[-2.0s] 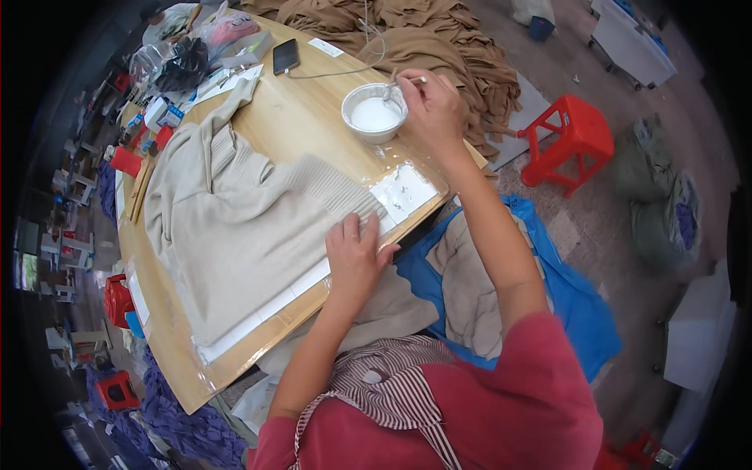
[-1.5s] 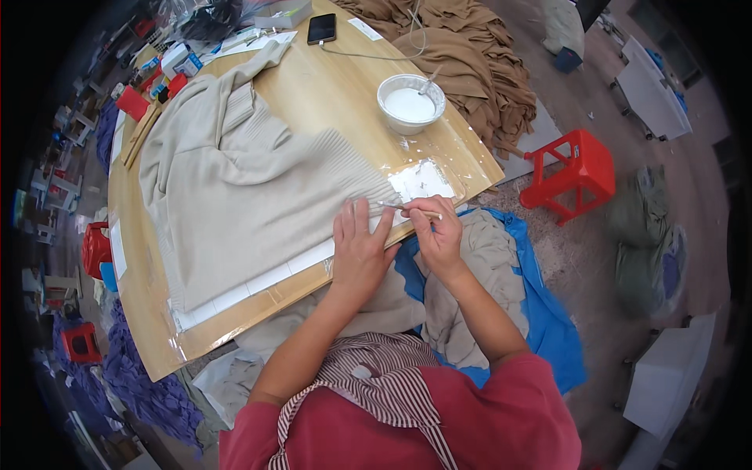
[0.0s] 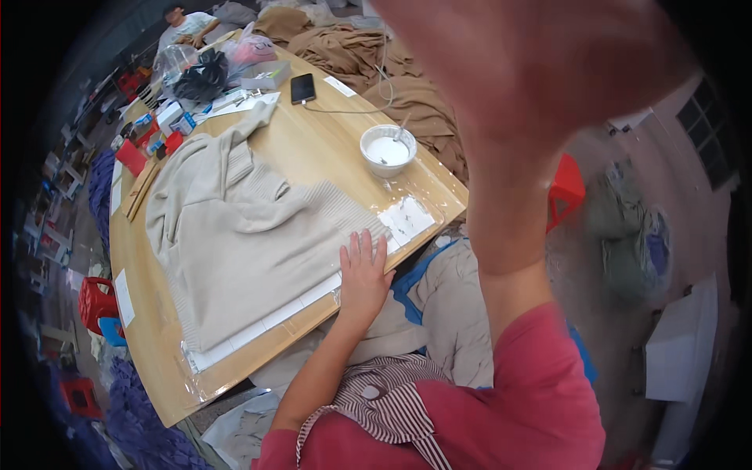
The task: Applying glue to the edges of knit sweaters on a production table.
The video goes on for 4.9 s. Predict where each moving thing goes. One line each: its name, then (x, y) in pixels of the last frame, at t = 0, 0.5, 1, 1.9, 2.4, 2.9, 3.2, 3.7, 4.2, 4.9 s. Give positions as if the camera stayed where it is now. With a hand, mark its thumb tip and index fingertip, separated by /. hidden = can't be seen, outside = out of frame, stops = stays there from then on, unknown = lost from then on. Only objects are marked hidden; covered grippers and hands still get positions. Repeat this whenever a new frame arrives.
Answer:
thin glue brush: hidden hidden hidden (404, 146) (313, 285) (293, 288) (260, 313) (225, 336) (394, 145) (387, 163)
left hand: (391, 274)/(382, 238) (379, 277)/(369, 242) (377, 262)/(365, 226) (390, 275)/(378, 240) (395, 269)/(382, 234) (392, 264)/(382, 235) (396, 264)/(385, 234) (392, 260)/(387, 234) (397, 273)/(382, 244) (313, 278)/(313, 272)

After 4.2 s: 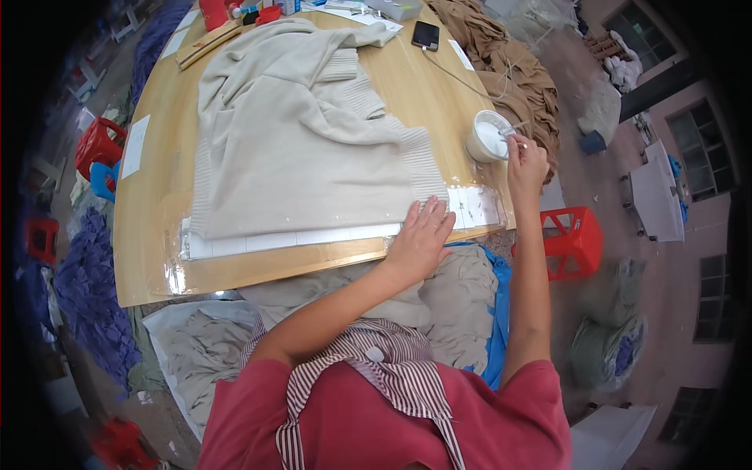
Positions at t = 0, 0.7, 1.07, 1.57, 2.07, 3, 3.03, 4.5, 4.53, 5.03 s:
thin glue brush: (515, 141) (502, 153) stops
cream knit sweater: (300, 141) (300, 141) (300, 141) (302, 139) (170, 121) hidden hidden hidden hidden hidden
cream knit sweater: (323, 296) (323, 296) (323, 296) (323, 296) (323, 296) (326, 260) (325, 262) (322, 286) (324, 285) (372, 296)
left hand: (450, 250)/(453, 216) (371, 212)/(375, 207) (304, 114)/(300, 128) (272, 108)/(248, 85) (82, 144)/(71, 139) (255, 293)/(264, 297) (251, 294)/(260, 298) (291, 331)/(281, 281) (293, 323)/(277, 273) (264, 287)/(265, 278)
right hand: (508, 141)/(510, 136) (436, 206)/(434, 197) (435, 205)/(434, 196) (433, 217)/(438, 204) (444, 192)/(443, 183) (325, 314)/(314, 297) (320, 320)/(309, 303) (316, 321)/(312, 306) (316, 320)/(313, 304) (513, 403)/(484, 397)

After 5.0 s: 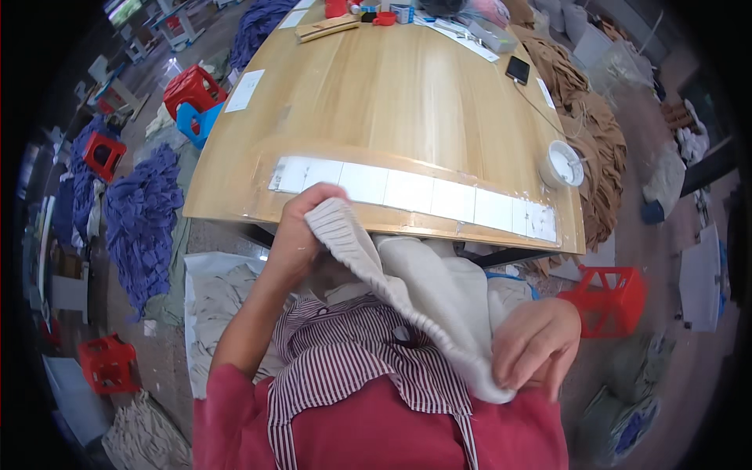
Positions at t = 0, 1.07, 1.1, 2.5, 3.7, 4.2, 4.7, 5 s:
cream knit sweater: (423, 288) (371, 290) (371, 290) (377, 263) (383, 244) (412, 262) (408, 252) (388, 246)
left hand: (347, 220)/(352, 211) (301, 269)/(303, 250) (309, 263)/(308, 246) (227, 197)/(232, 186) (288, 185)/(277, 177) (414, 223)/(411, 200) (441, 204)/(452, 189) (484, 252)/(509, 224)
right hand: (548, 380)/(525, 362) (356, 317)/(354, 310) (356, 318)/(354, 310) (569, 246)/(565, 238) (500, 204)/(505, 202) (521, 228)/(519, 225) (510, 213)/(514, 214) (523, 203)/(532, 200)

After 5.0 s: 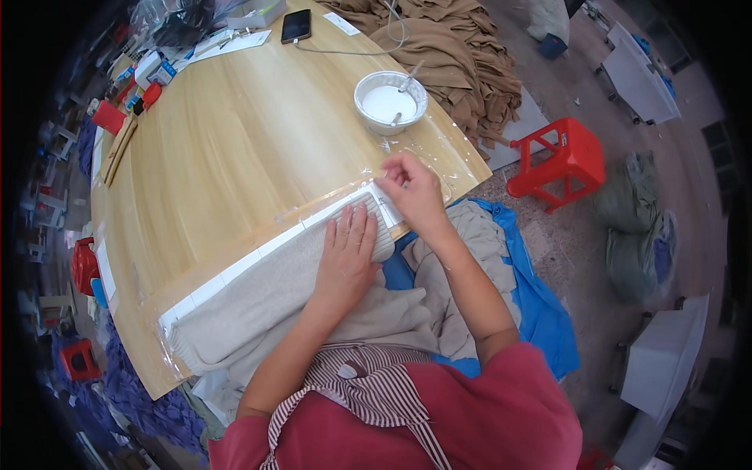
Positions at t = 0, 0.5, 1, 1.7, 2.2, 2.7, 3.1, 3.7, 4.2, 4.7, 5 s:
thin glue brush: (396, 119) (415, 87) (412, 182) (347, 217) (323, 224) (330, 228) (288, 257) (239, 299) (214, 327) (243, 306) (252, 309)
left hand: (371, 261)/(374, 216) (364, 251)/(377, 214) (365, 250)/(380, 214) (382, 245)/(385, 215) (401, 243)/(390, 210) (394, 245)/(387, 211) (395, 237)/(389, 205) stops
right hand: (375, 182)/(384, 168) (405, 92)/(410, 90) (433, 171)/(420, 176) (352, 205)/(351, 216) (324, 217)/(329, 222) (326, 224)/(331, 228) (289, 259)/(292, 253) (244, 300)/(240, 294) (224, 330)/(213, 326) (256, 312)/(243, 306) (266, 313)/(251, 308)

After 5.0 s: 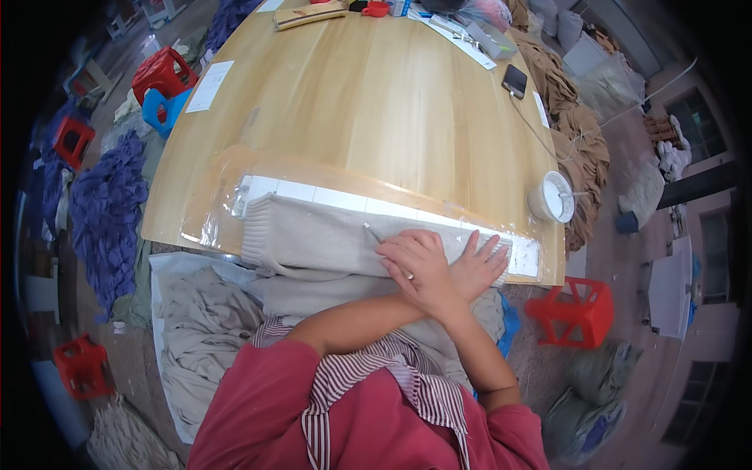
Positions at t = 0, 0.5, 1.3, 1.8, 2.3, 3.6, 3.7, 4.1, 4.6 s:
thin glue brush: (387, 249) hidden hidden hidden hidden hidden hidden hidden (543, 198)
cream knit sweater: (358, 264) (358, 264) (432, 154) (397, 106) (403, 107) (361, 142) (362, 143) (374, 144) (374, 150)
left hand: (486, 276)/(502, 258) (249, 278)/(238, 261) outside (321, 80)/(301, 77) (336, 87)/(334, 92) (256, 186)/(257, 190) (259, 192)/(258, 196) (292, 198)/(292, 191) (476, 250)/(488, 246)
right hand: (387, 261)/(383, 247) (553, 188)/(560, 181) (418, 280)/(450, 243) (407, 108)/(401, 79) (447, 186)/(447, 170) (477, 247)/(472, 240) (477, 247)/(472, 240) (490, 252)/(481, 234) (496, 253)/(498, 244)

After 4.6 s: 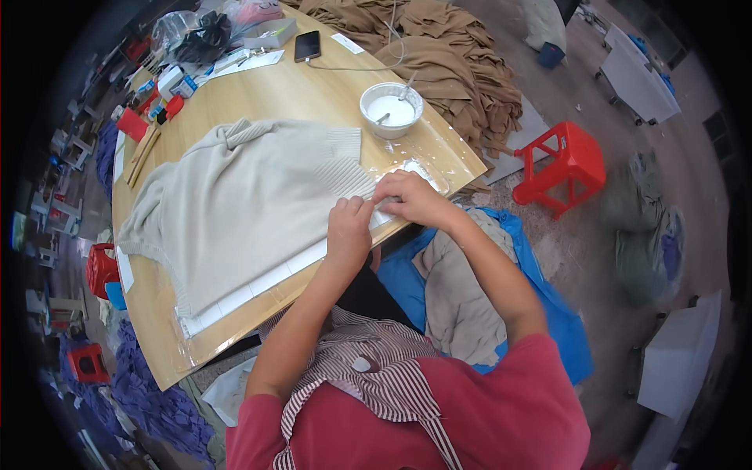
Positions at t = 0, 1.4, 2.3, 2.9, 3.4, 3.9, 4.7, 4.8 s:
thin glue brush: (383, 117) (396, 210) (300, 240) (248, 268) (218, 278) (359, 98) hidden hidden
cream knit sweater: (247, 206) (248, 203) (248, 203) (248, 203) (248, 203) (248, 203) (122, 276) (145, 389)
left hand: (364, 217)/(370, 205) (379, 240)/(379, 207) (392, 222)/(389, 195) (390, 223)/(385, 198) (395, 223)/(389, 195) (260, 251)/(230, 227) (127, 410)/(125, 397) (225, 440)/(221, 437)
right hand: (384, 203)/(379, 195) (389, 210)/(389, 206) (300, 241)/(301, 238) (246, 269)/(249, 266) (215, 281)/(217, 277) (356, 98)/(354, 100) (87, 243)/(95, 265) (122, 417)/(122, 408)

